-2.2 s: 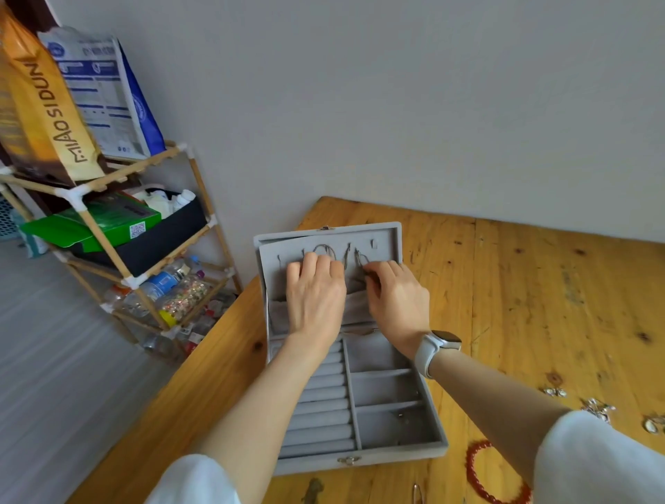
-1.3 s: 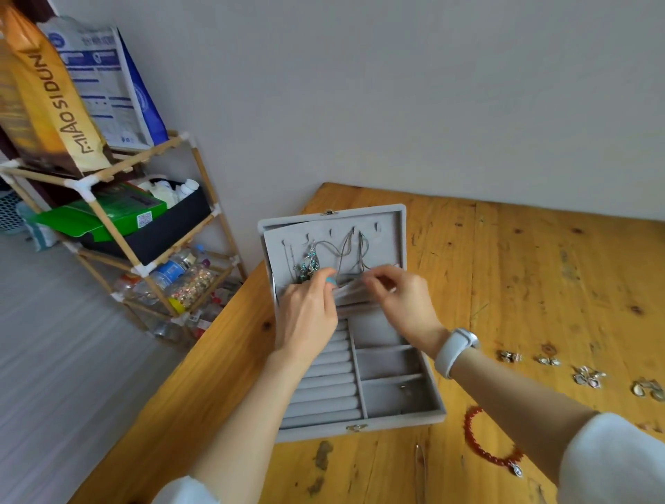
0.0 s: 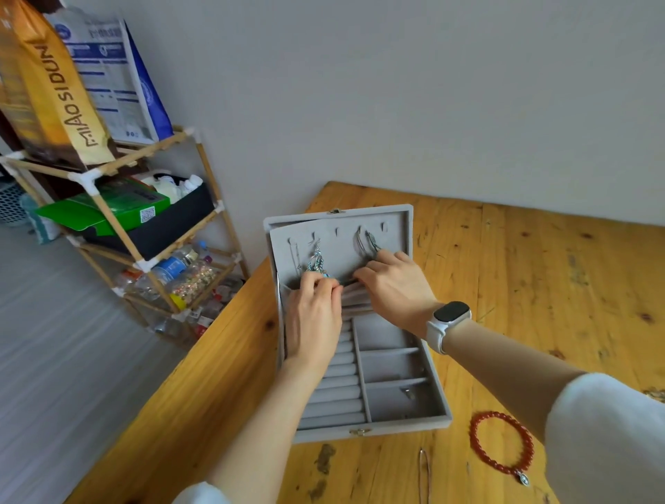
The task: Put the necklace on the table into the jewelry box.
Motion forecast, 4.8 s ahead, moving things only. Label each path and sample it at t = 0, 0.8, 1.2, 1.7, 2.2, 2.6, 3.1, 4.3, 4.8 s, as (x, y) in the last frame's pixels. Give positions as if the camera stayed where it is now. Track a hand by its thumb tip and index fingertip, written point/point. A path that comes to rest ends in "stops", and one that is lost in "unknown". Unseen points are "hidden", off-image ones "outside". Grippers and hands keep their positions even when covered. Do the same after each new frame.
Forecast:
dark red beaded necklace: hidden outside outside outside outside outside outside (422, 217) (419, 234)
left hand: (337, 285)/(334, 290) (341, 305)/(346, 282) outside/(448, 478) outside outside outside outside (396, 234)/(394, 228) (381, 278)/(373, 280)
right hand: (377, 286)/(370, 289) (393, 306)/(372, 297) outside/(509, 486) outside outside outside outside (486, 146)/(486, 159) (484, 138)/(479, 148)

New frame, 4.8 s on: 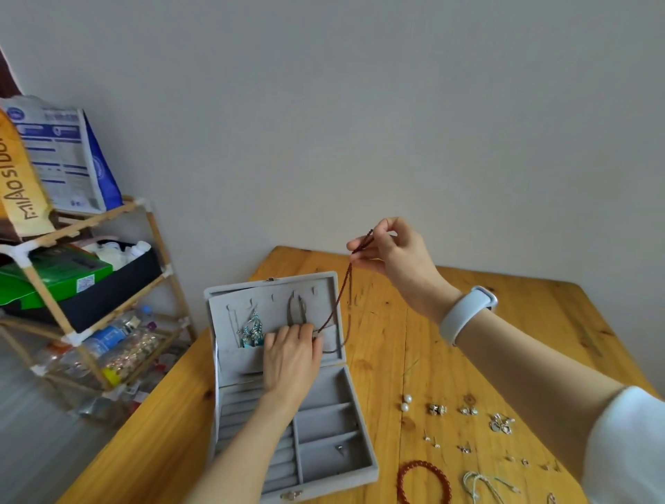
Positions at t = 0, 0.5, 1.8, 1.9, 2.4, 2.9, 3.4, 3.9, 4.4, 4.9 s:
dark red beaded necklace: (342, 298) (314, 283) (313, 347) (310, 343) (317, 325) (312, 317) (307, 320) (309, 321) (315, 310) (315, 310)
left hand: (316, 339)/(309, 341) (295, 366)/(299, 350) (296, 374)/(297, 357) (294, 372)/(296, 358) (302, 345)/(292, 361) (300, 350)/(293, 362) (300, 353)/(293, 367) (297, 359)/(295, 366) (294, 377)/(293, 349) outside
right hand: (378, 225)/(373, 233) (345, 203)/(339, 210) (320, 333)/(316, 332) (321, 339)/(313, 336) (325, 309)/(321, 312) (327, 284)/(324, 287) (331, 300)/(326, 294) (329, 324)/(316, 300) (351, 366)/(336, 344) outside

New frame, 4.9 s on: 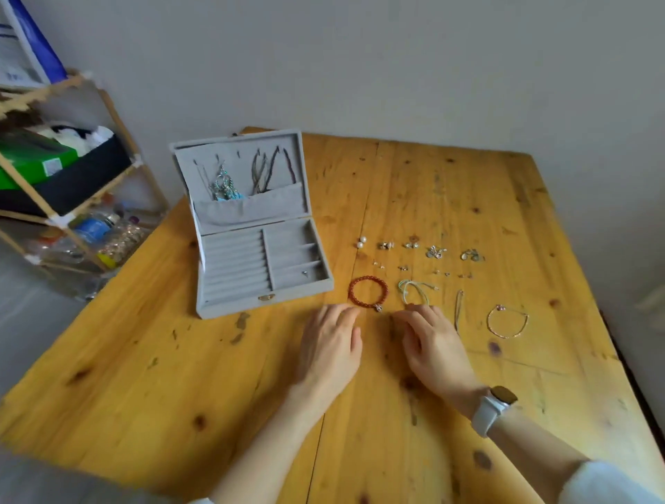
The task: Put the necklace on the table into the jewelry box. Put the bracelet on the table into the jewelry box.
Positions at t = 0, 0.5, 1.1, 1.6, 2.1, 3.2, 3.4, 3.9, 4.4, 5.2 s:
red bead bracelet: (367, 292) (368, 291) (339, 276) (283, 232) (303, 234) (293, 238) stops
pale green cord bracelet with red beads: (414, 294) (414, 294) (414, 294) (414, 294) (414, 294) (316, 243) (294, 235) (292, 241) stops
thin silver chain bracelet: (458, 310) (458, 310) (458, 310) (458, 310) (458, 310) (458, 310) (458, 310) (458, 310) (458, 310) (450, 332)
left hand: (353, 327)/(354, 310) (370, 313)/(368, 288) (322, 257)/(332, 258) (279, 225)/(279, 218) (298, 236)/(296, 235) (285, 278)/(275, 269) (287, 280)/(272, 268) (284, 280)/(273, 267) (417, 328)/(412, 306) (422, 329)/(426, 291)
right hand: (407, 328)/(394, 315) (409, 345)/(401, 331) (395, 324)/(381, 317) (320, 274)/(314, 257) (323, 271)/(313, 257) (318, 229)/(313, 228) (297, 219)/(290, 220) (322, 239)/(309, 227) (470, 344)/(467, 336) (441, 305)/(438, 304)

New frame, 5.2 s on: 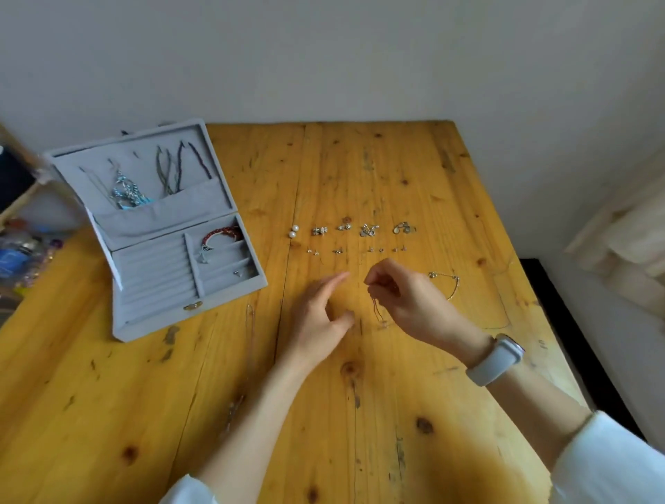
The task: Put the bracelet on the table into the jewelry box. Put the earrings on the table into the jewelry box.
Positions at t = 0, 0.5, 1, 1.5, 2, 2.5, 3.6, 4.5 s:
thin silver chain bracelet: (378, 309) (250, 270) (228, 252) (224, 263) stops
white pearl earring: (295, 229) (295, 229) (295, 229) (295, 229) (295, 234) (295, 239) (345, 263) hidden
white pearl earring: (292, 235) (292, 235) (292, 235) (292, 235) (292, 235) (291, 242) hidden (150, 280)
left hand: (356, 310)/(355, 272) (219, 278)/(227, 273) (205, 263)/(204, 257) (309, 293)/(319, 286) (313, 299)/(319, 285) (293, 291)/(301, 282) (296, 279)/(291, 267) (148, 283)/(152, 275)
right hand: (367, 284)/(363, 283) (268, 246)/(256, 249) (243, 235)/(240, 234) (323, 244)/(318, 241) (294, 227)/(287, 221) (294, 237)/(294, 233) (343, 263)/(343, 262) (216, 268)/(207, 260)

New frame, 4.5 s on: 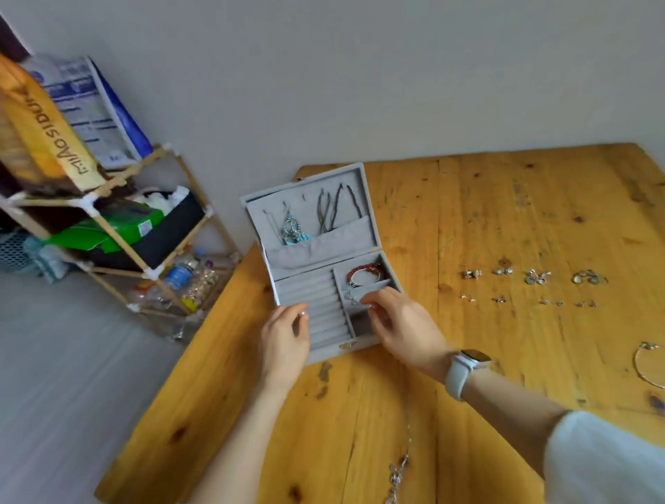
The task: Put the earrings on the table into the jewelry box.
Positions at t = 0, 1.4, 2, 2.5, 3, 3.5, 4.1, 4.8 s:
white pearl earring: (302, 313) hidden (283, 291) stops
ornate silver stud earring: (468, 274) (468, 274) (468, 274) (468, 274) (468, 274) (468, 274) (461, 271) (294, 265)
ornate silver stud earring: (477, 273) (477, 273) (477, 273) (477, 273) (470, 274) (487, 263) (484, 262) (320, 267)
left hand: (302, 316)/(304, 308) (278, 301)/(282, 293) (280, 305)/(280, 281) (442, 276)/(442, 256) (464, 273)/(459, 255) (468, 270)/(470, 258) (469, 272)/(471, 267) (298, 271)/(305, 259)
right hand: (369, 309)/(359, 300) (293, 283)/(295, 278) (306, 273)/(294, 267) (482, 265)/(473, 255) (474, 276)/(478, 274) (493, 265)/(490, 258) (488, 262)/(482, 257) (321, 263)/(318, 259)

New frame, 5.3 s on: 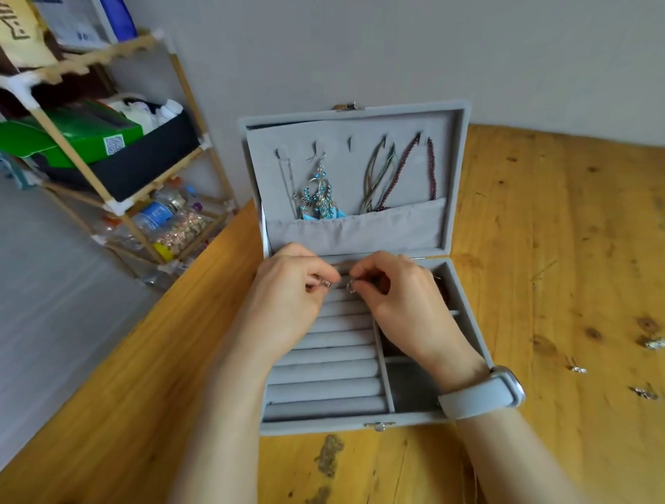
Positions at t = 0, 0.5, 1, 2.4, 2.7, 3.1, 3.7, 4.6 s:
ornate silver stud earring: (325, 283) (340, 285) (334, 281) (339, 286) (339, 286) (339, 286) (339, 286) hidden
small silver pearl earring: (652, 344) (652, 344) (652, 344) (652, 344) (652, 344) (637, 334) (547, 271) (319, 306)
small silver pearl earring: (661, 342) (661, 342) (661, 342) (661, 342) (661, 342) (656, 340) (664, 308) (334, 293)
left hand: (324, 283)/(348, 281) (337, 288)/(344, 274) (338, 281)/(341, 264) (495, 293)/(486, 274) (659, 340)/(653, 314) (649, 333)/(644, 316) (539, 272)/(560, 266) (321, 304)/(326, 305)
right hand: (352, 279)/(347, 271) (352, 276)/(348, 263) (352, 277)/(349, 272) (532, 291)/(518, 274) outside outside/(648, 325) (647, 310)/(644, 302) (334, 294)/(326, 284)

